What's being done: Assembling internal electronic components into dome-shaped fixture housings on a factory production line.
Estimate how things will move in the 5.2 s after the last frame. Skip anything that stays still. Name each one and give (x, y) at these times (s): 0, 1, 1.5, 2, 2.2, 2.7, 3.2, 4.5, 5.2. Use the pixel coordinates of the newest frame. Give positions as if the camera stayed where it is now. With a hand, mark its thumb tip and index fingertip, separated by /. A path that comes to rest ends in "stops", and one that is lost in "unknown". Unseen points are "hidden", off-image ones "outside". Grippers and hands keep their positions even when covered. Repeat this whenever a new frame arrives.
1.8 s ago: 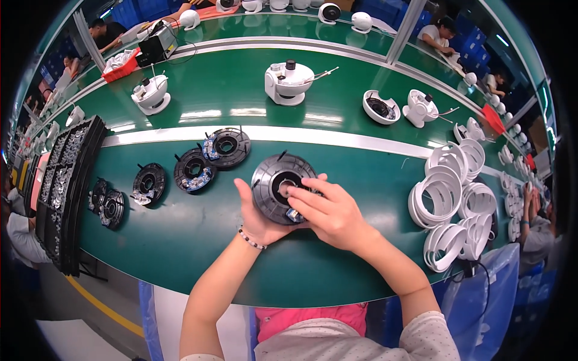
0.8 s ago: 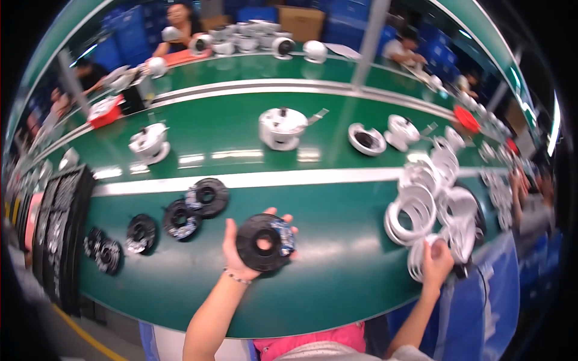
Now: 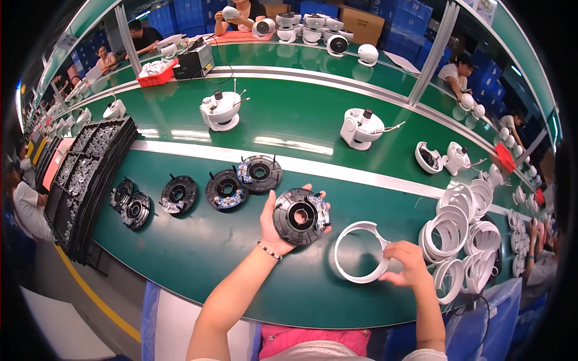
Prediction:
black disc with circuit board: (301, 217) (296, 215) (301, 217) (302, 218) (303, 217) (297, 213) (300, 212) (300, 214) (297, 137)
white plastic housing ring: (361, 253) (354, 237) (323, 214) (318, 208) (314, 214) (313, 200) (303, 206) (301, 208) (295, 137)
left hand: (271, 188)/(314, 186) (265, 186)/(308, 181) (278, 191)/(313, 189) (284, 200)/(307, 186) (284, 200)/(307, 188) (273, 190)/(305, 183) (273, 191)/(307, 186) (284, 204)/(306, 194) (280, 191)/(312, 199)
right hand: (377, 276)/(389, 256) (352, 272)/(351, 234) (315, 241)/(341, 190) (307, 243)/(336, 184) (298, 251)/(331, 189) (304, 239)/(338, 175) (290, 248)/(329, 182) (291, 242)/(314, 188) (313, 158)/(302, 146)

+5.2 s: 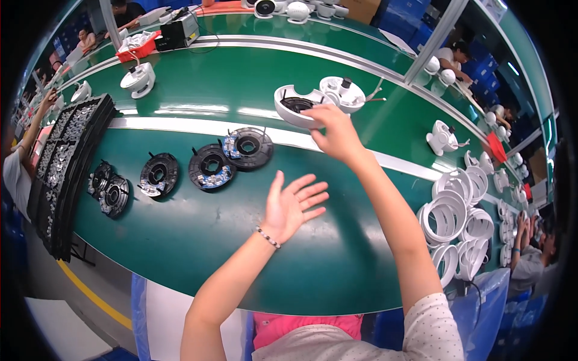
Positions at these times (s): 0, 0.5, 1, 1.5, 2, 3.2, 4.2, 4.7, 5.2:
black disc with circuit board: (298, 106) (276, 94) (286, 126) (299, 163) (305, 170) (320, 188) (426, 150) stops
white plastic housing ring: (300, 108) (279, 88) (286, 110) (298, 147) (309, 178) (317, 173) (425, 151) stops
black disc with circuit board: (247, 147) (247, 147) (247, 147) (247, 147) (247, 147) (247, 147) (247, 147) (220, 126) (297, 196)
white plastic housing ring: (444, 265) (444, 265) (444, 265) (444, 265) (444, 265) (444, 265) (444, 265) (444, 265) (432, 270)
left hand: (277, 170)/(313, 177) (296, 176)/(329, 187) (291, 173)/(324, 184) (283, 185)/(246, 151) (312, 201)/(290, 168) (316, 197)/(301, 178) (260, 161)/(253, 139) (218, 122)/(218, 109) (290, 193)/(285, 185)
right hand: (315, 131)/(304, 116) (287, 104)/(287, 94) (320, 141)/(310, 120) (341, 166)/(328, 152) (350, 185)/(334, 179) (349, 186)/(336, 159) (379, 196)/(384, 181) (435, 275)/(448, 272) (427, 260)/(433, 268)

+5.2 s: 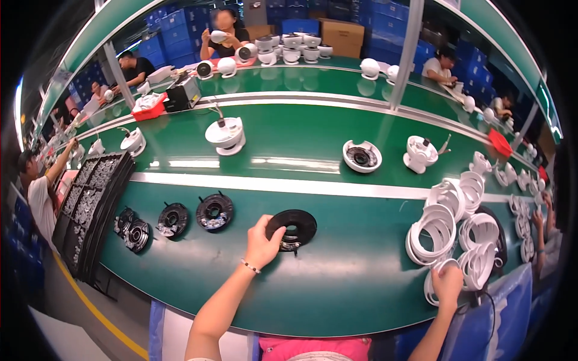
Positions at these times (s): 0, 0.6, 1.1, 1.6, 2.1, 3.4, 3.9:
black disc with circuit board: (291, 229) (269, 208) (273, 201) (293, 212) (283, 236) (284, 234) (273, 226)
white plastic housing ring: (443, 281) (343, 251) (345, 260) (332, 224) (288, 234) (284, 234) (275, 226)
left hand: (284, 227)/(279, 221) (252, 208)/(258, 203) (271, 216)/(266, 198) (294, 234)/(287, 209) (257, 208)/(291, 209) (263, 222)/(285, 207) (243, 207)/(268, 204)
right hand: (435, 272)/(443, 278) (378, 260)/(375, 253) (337, 284)/(351, 232) (323, 242)/(350, 204) (279, 266)/(307, 200) (272, 262)/(301, 201) (280, 247)/(266, 229)

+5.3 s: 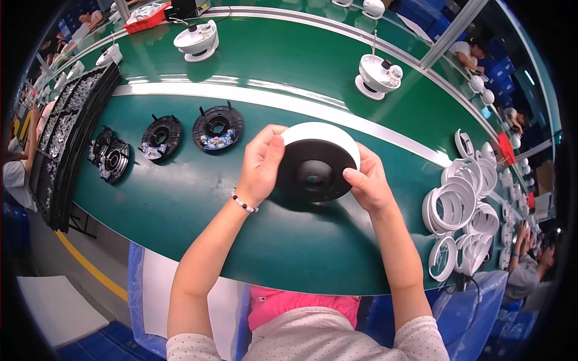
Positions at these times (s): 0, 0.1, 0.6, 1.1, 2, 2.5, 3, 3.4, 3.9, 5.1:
black disc with circuit board: (314, 171) (309, 167) (314, 65) (406, 106) stops
white plastic housing ring: (319, 153) (313, 149) (315, 69) (406, 107) stops
black disc with circuit board: (218, 128) (218, 128) (218, 128) (224, 126) (291, 166) (292, 151) (293, 133) (296, 140) (296, 154) (287, 163)
white plastic housing ring: (448, 208) (448, 208) (448, 208) (448, 208) (445, 210) (436, 192) (363, 196) (358, 188) (304, 150) (287, 163)
left hand: (282, 135)/(293, 136) (284, 135)/(289, 139) (284, 143)/(256, 106) (232, 105)/(230, 84) (292, 161)/(289, 151) (284, 149)/(282, 141) (288, 145)/(280, 124) (289, 150)/(287, 130) (264, 144)/(299, 133) (256, 135)/(292, 132)
right hand: (342, 174)/(332, 149) (343, 166)/(329, 142) (321, 94)/(320, 81) (352, 126)/(357, 104) (448, 232)/(448, 231) (427, 225)/(429, 225) (346, 222)/(378, 171) (348, 216)/(376, 153) (294, 188)/(333, 115) (284, 204)/(298, 124)

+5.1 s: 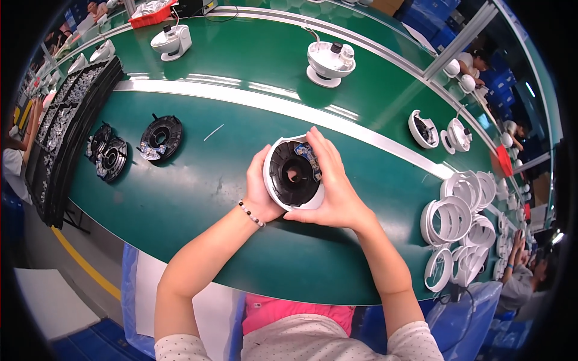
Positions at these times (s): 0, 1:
black disc with circuit board: (294, 172) (298, 186)
white plastic housing ring: (294, 173) (302, 188)
left hand: (266, 143)/(303, 142) (278, 169)/(305, 156)
right hand: (292, 215)/(311, 135) (297, 223)/(309, 151)

